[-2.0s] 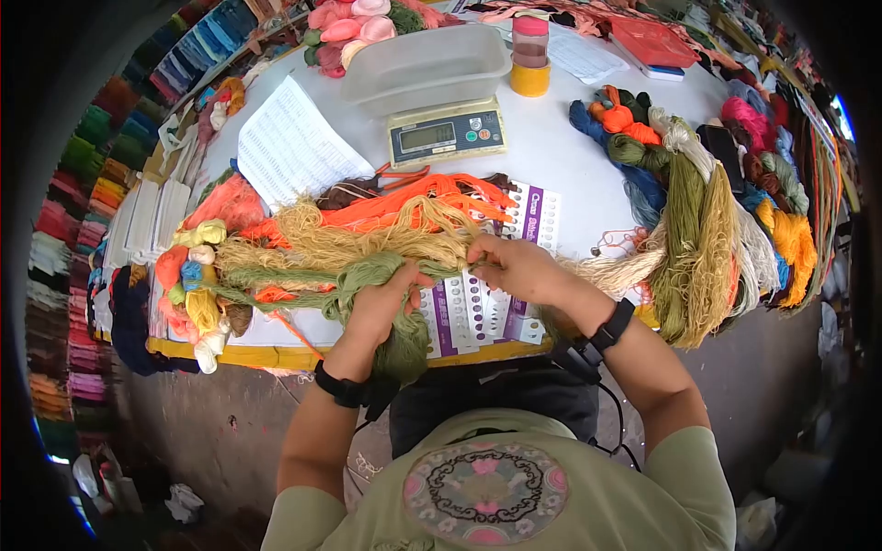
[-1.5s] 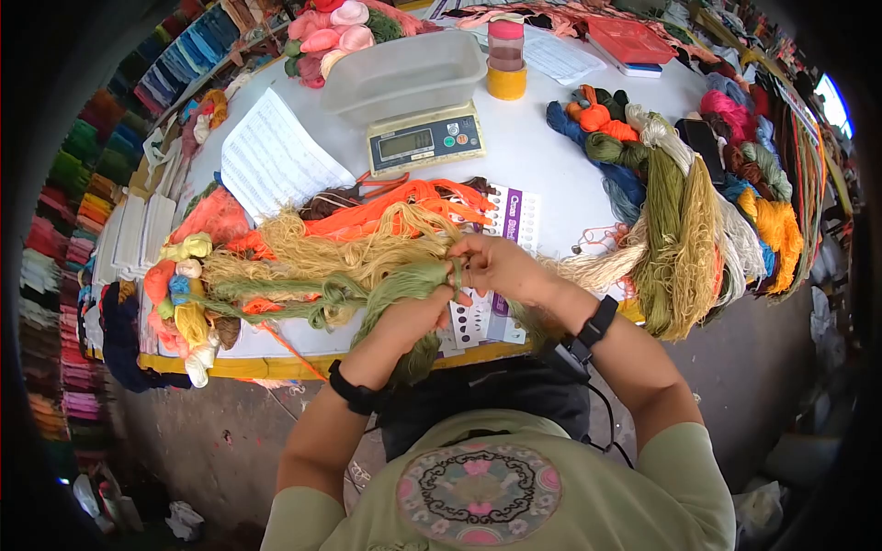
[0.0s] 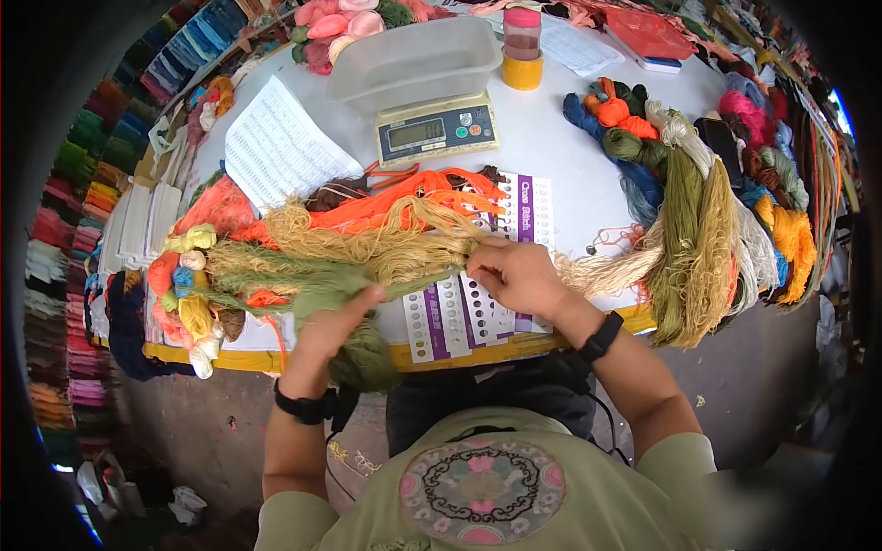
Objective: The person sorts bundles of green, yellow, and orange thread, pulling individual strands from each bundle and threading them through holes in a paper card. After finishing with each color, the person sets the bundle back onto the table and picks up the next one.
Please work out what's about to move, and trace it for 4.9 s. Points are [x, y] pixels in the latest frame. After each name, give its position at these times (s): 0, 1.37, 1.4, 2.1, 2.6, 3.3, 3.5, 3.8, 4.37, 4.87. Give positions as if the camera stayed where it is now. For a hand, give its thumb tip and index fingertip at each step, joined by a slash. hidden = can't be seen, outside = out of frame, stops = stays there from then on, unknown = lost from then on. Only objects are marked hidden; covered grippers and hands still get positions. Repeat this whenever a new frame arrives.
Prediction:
green thread bundle: [342, 310] [361, 384] [360, 384] [380, 338] [385, 334] [391, 326] [390, 325] [389, 323] [389, 318] [332, 345]
left hand: [371, 284]/[372, 284] [332, 352]/[433, 321] [332, 355]/[437, 317] [385, 306]/[433, 282] [421, 312]/[455, 282] [416, 296]/[453, 271] [407, 295]/[452, 273] [399, 291]/[438, 271] [420, 298]/[446, 278] [213, 287]/[219, 281]
right hand: [482, 272]/[480, 270] [434, 345]/[423, 337] [430, 350]/[421, 343] [466, 302]/[451, 301] [446, 323]/[433, 306] [444, 314]/[432, 288] [445, 312]/[432, 287] [456, 299]/[439, 291] [445, 301]/[436, 293] [699, 274]/[699, 272]

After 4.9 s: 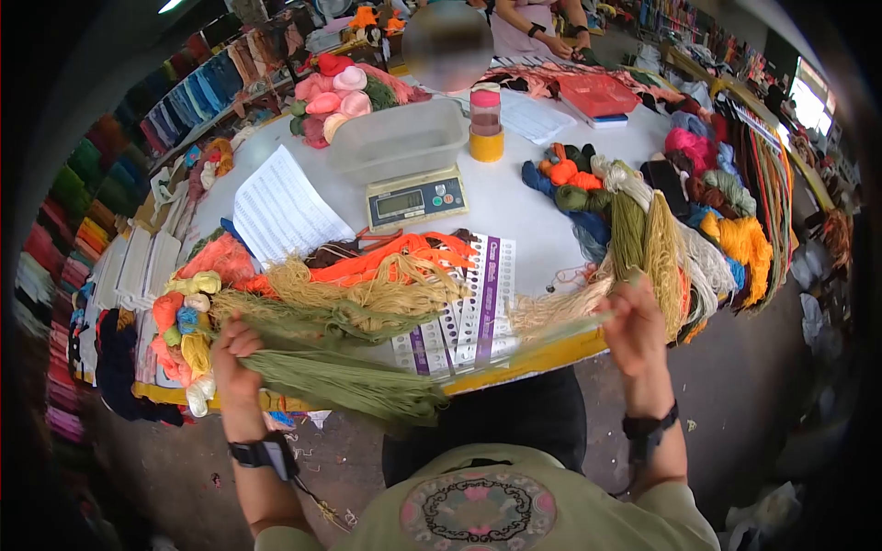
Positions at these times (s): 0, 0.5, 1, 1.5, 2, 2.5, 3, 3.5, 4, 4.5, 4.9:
green thread bundle: [331, 377] [277, 386] [400, 319] [405, 306] [405, 307] [385, 318] [420, 314] [326, 345] [403, 312] [359, 339] [384, 324]
white and purple thread card: [469, 310] [469, 310] [471, 320] [481, 313] [478, 315] [472, 319] [474, 321] [476, 318] [477, 319] [478, 321] [477, 336]
green thread strands: [551, 335] [631, 366] [460, 298] [460, 291] [456, 294] [448, 301] [461, 305] [389, 289] [452, 297] [415, 315] hidden
left hand: [226, 318]/[233, 313] [208, 325]/[224, 305] [463, 306]/[456, 314] [457, 299]/[454, 312] [453, 313]/[450, 331] [425, 307]/[424, 315] [467, 313]/[473, 313] [287, 280]/[295, 275] [455, 296]/[449, 291] [391, 317]/[383, 320] [354, 273]/[404, 264]
right hand: [635, 281]/[635, 278] [665, 285]/[661, 280] [466, 297]/[466, 298] [465, 295]/[465, 288] [462, 294]/[463, 287] [462, 303]/[462, 291] [463, 312]/[453, 297] [460, 293]/[464, 290] [459, 296]/[470, 286] [470, 289]/[469, 287] [447, 291]/[449, 278]

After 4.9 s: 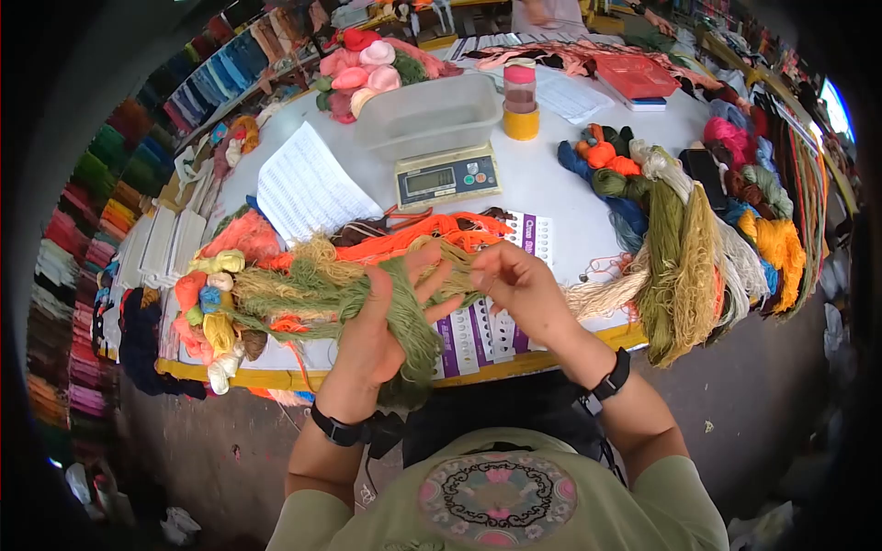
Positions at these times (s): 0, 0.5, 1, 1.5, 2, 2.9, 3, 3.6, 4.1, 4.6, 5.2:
green thread bundle: [407, 314] [425, 321] [423, 312] [436, 316] [434, 309] [441, 310] [439, 308] [440, 306] [436, 309] [423, 313] [355, 378]
left hand: [375, 261]/[431, 250] [428, 283]/[470, 273] [459, 297]/[476, 282] [431, 281]/[469, 269] [450, 286]/[475, 271] [449, 283]/[474, 267] [461, 284]/[480, 267] [458, 291]/[471, 276] [463, 290]/[479, 270] [472, 296]/[473, 278] [189, 310]/[188, 312]
right hand: [476, 279]/[478, 265] [468, 307]/[466, 306] [479, 300]/[475, 299] [481, 298]/[478, 296] [487, 295]/[478, 290] [485, 286]/[477, 289] [481, 293]/[477, 294] [497, 281]/[495, 281] [483, 294]/[477, 291] [489, 300]/[483, 308] [784, 298]/[780, 300]

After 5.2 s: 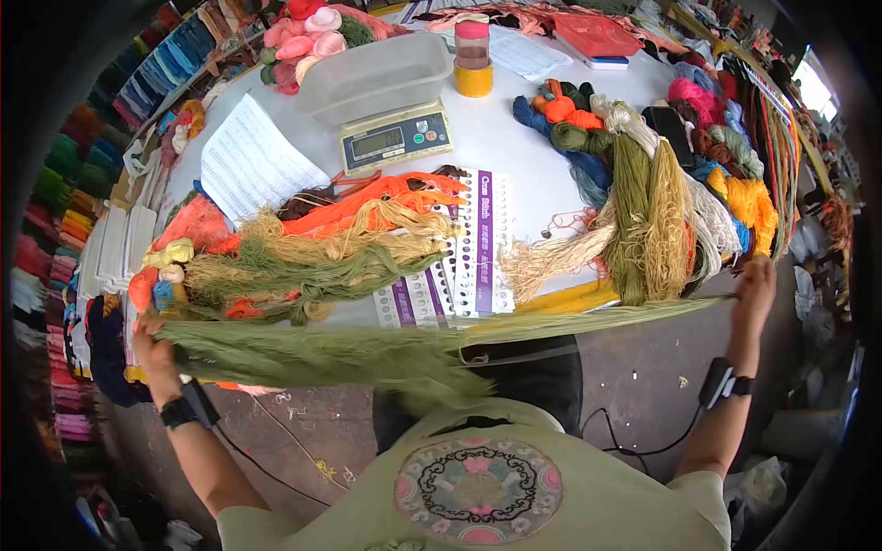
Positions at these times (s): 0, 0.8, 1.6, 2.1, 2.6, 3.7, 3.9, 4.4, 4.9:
green thread bundle: [317, 358] [389, 260] [391, 254] [368, 258] [412, 257] [409, 265] [397, 260] [341, 304] [371, 378]
white and purple thread card: [485, 242] [484, 246] [483, 251] [483, 246] [484, 240] [489, 251] [489, 240] [492, 221] [496, 229]
green thread strands: [606, 317] [460, 236] [465, 229] [452, 235] [479, 248] [468, 250] [431, 245] [411, 245] [380, 266]
left hand: [144, 310]/[143, 312] [462, 248]/[450, 244] [466, 240]/[464, 250] [420, 229]/[427, 237] [473, 260]/[481, 262] [457, 246]/[461, 244] [440, 256]/[444, 259] [336, 258]/[350, 269] [293, 330]/[416, 393]
right hand: [760, 257]/[756, 258] [478, 239]/[473, 236] [475, 238]/[453, 215] [479, 241]/[465, 226] [472, 253]/[453, 218] [479, 250]/[472, 206] [503, 226]/[513, 217] [498, 211]/[499, 210] [355, 384]/[322, 361]

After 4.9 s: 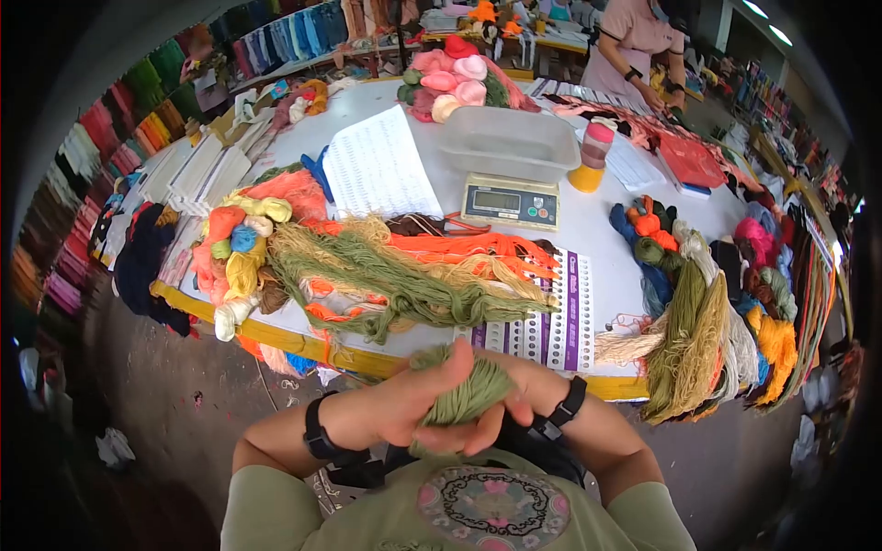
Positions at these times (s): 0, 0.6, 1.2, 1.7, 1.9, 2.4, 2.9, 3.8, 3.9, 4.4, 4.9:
green thread bundle: [462, 390] [343, 394] [382, 394] [467, 365] [465, 380] [791, 375] [700, 283] [698, 292] stops
pale yellow thread bundle: [262, 208] [262, 208] [262, 208] [262, 208] [262, 208] [262, 208] [262, 208] [192, 163] [146, 181] [314, 357] [448, 337]
left hand: [451, 323]/[519, 405] [401, 426]/[428, 327] [381, 454]/[434, 404] [447, 395]/[453, 375] [424, 368]/[407, 349] [477, 353]/[489, 313] [394, 341]/[395, 323] [168, 164]/[166, 165] [103, 188]/[101, 187] [261, 321]/[289, 308] [443, 340]/[441, 306]
right hand: [436, 392]/[407, 363] [368, 373]/[352, 339] [411, 374]/[385, 346] [484, 336]/[468, 317] [503, 381]/[498, 343] [801, 386]/[805, 345] [680, 285]/[699, 256] [687, 336]/[715, 298] [668, 325]/[695, 281] [406, 390]/[392, 343] [468, 326]/[469, 316]

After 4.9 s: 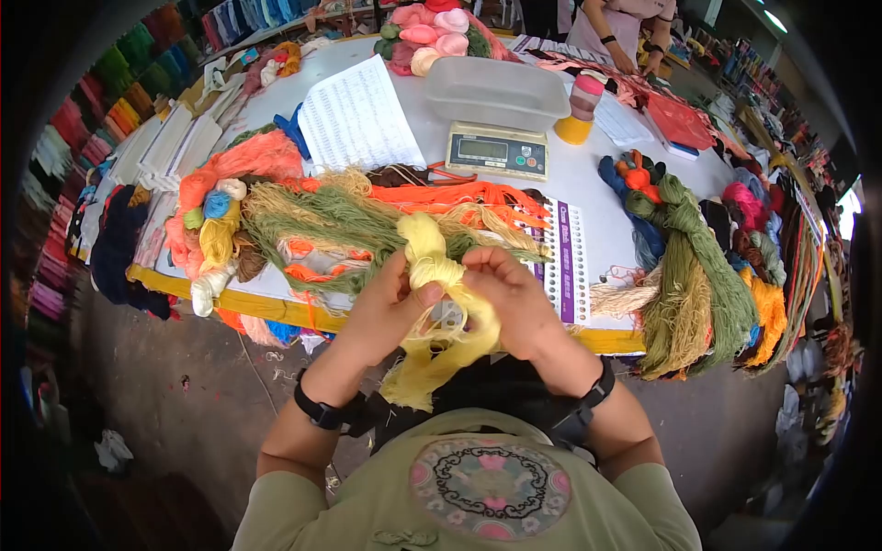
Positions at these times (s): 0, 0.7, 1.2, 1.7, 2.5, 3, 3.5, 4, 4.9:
pale yellow thread bundle: [441, 289] [452, 292] [462, 277] [415, 328] [223, 377] [393, 295] [421, 291] [289, 321] [403, 276]
pale yellow thread strand: hidden hidden hidden hidden hidden hidden [444, 281] [588, 341] [452, 274]
left hand: [439, 290]/[434, 255] [401, 298]/[405, 248] [431, 305]/[439, 314] [322, 310]/[331, 309] [143, 384]/[181, 372] [389, 265]/[422, 255] [422, 265]/[452, 256] [229, 267]/[251, 245] [443, 281]/[444, 282]
right hand: [465, 275]/[465, 264] [515, 274]/[501, 261] [512, 243]/[490, 246] [487, 354]/[480, 352] [485, 255]/[467, 264] [435, 301]/[433, 294] [455, 295]/[456, 293] [755, 253]/[750, 246] [461, 273]/[467, 274]

